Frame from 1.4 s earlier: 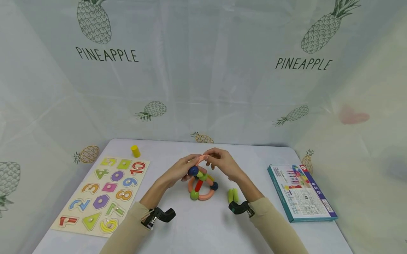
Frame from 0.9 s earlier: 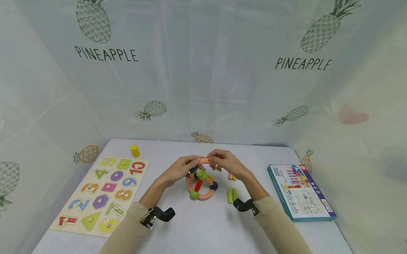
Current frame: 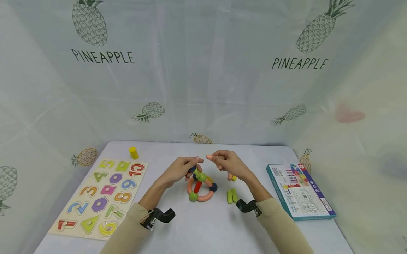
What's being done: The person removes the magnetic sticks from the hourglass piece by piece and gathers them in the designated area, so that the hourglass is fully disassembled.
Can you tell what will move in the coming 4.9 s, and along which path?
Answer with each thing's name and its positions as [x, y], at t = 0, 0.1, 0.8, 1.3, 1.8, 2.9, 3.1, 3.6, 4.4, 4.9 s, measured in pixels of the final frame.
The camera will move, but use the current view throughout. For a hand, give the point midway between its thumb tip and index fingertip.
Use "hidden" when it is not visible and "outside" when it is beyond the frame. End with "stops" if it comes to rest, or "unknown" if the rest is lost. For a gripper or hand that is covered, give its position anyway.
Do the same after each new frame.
pink curved magnetic stick: [211, 157] [218, 157] [240, 173] stops
dark blue magnetic ball: [192, 169] [192, 169] [190, 168] [190, 168] [190, 168] [197, 163] [197, 162] [196, 163] [229, 152] [236, 158]
left hand: [202, 164] [202, 163] [201, 161] [201, 161] [201, 160] [201, 160] [202, 166] [201, 174] stops
right hand: [212, 162] [220, 161] [242, 174] [241, 174] [241, 169] [195, 166] [196, 166] [195, 166] [230, 153] [239, 160]

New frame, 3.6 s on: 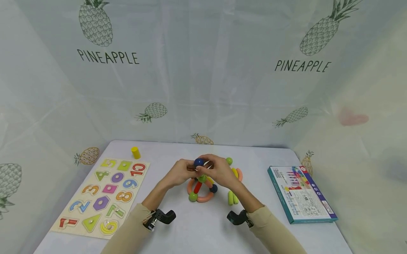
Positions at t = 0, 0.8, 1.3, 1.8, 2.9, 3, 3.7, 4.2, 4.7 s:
dark blue magnetic ball: [198, 163] [231, 153] [238, 159] stops
green straight magnetic stick: hidden [200, 170] [199, 169] [200, 170] [200, 170] [200, 170] [199, 170] [201, 169] [215, 168]
left hand: [202, 174] [204, 173] [203, 174] [204, 175] [204, 177] [204, 178] stops
right hand: [197, 166] [232, 154] [240, 161] [239, 161] [240, 159] [239, 156] [200, 174] [200, 172] [215, 169]

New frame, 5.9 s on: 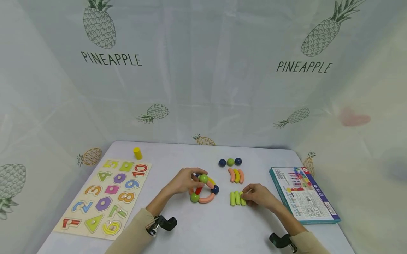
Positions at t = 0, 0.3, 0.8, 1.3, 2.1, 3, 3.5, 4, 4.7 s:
green magnetic ball: [203, 179] [203, 178] [203, 179] [203, 178] [204, 179] [203, 179] [206, 174] [228, 159] [246, 162]
right hand: [244, 198] [245, 195] [221, 183] [203, 181] [203, 182] [203, 183] [206, 177] [229, 160] [249, 162]

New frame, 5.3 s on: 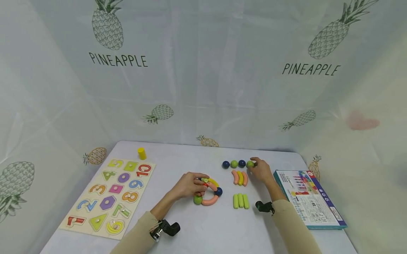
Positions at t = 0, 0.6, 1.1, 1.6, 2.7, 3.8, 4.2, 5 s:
pink straight magnetic stick: [212, 187] [212, 187] [212, 187] [212, 186] [219, 185] [251, 202] stops
right hand: [252, 165] [253, 164] [226, 175] [212, 190] [219, 190] [252, 203] [251, 201] [208, 195]

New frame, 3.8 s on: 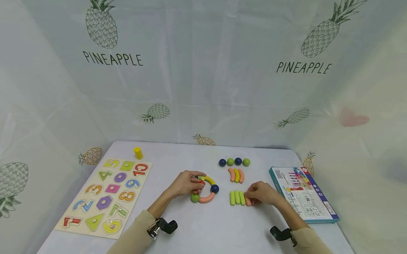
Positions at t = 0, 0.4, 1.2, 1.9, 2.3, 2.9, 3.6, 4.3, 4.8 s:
red straight magnetic stick: [202, 183] [202, 183] [203, 188] [201, 187] [202, 187] [245, 174] [253, 197] [250, 199] [251, 200]
green straight magnetic stick: [201, 178] [201, 178] [201, 179] [197, 178] [197, 178] [194, 176] [190, 179] [191, 183] [191, 184]
left hand: [206, 183] [205, 184] [205, 183] [199, 181] [199, 181] [196, 180] [192, 182] [192, 192] [193, 191]
right hand: [248, 200] [247, 197] [205, 193] [201, 192] [201, 192] [246, 178] [254, 198] [251, 199] [239, 187]

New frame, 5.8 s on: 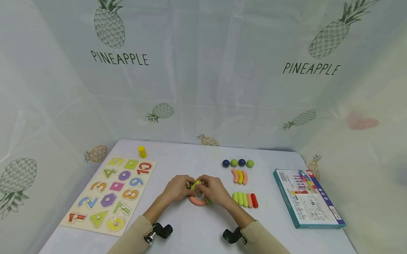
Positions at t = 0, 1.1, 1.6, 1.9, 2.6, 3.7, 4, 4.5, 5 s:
green straight magnetic stick: [195, 185] [221, 184] [228, 196] [230, 198] [231, 200] hidden hidden hidden [231, 194]
left hand: [197, 193] [195, 192] [194, 193] [194, 193] [195, 193] [203, 205] [201, 204] [201, 203] [192, 189]
right hand: [196, 187] [221, 182] [228, 193] [228, 194] [230, 196] [204, 203] [208, 200] [208, 199] [195, 200]

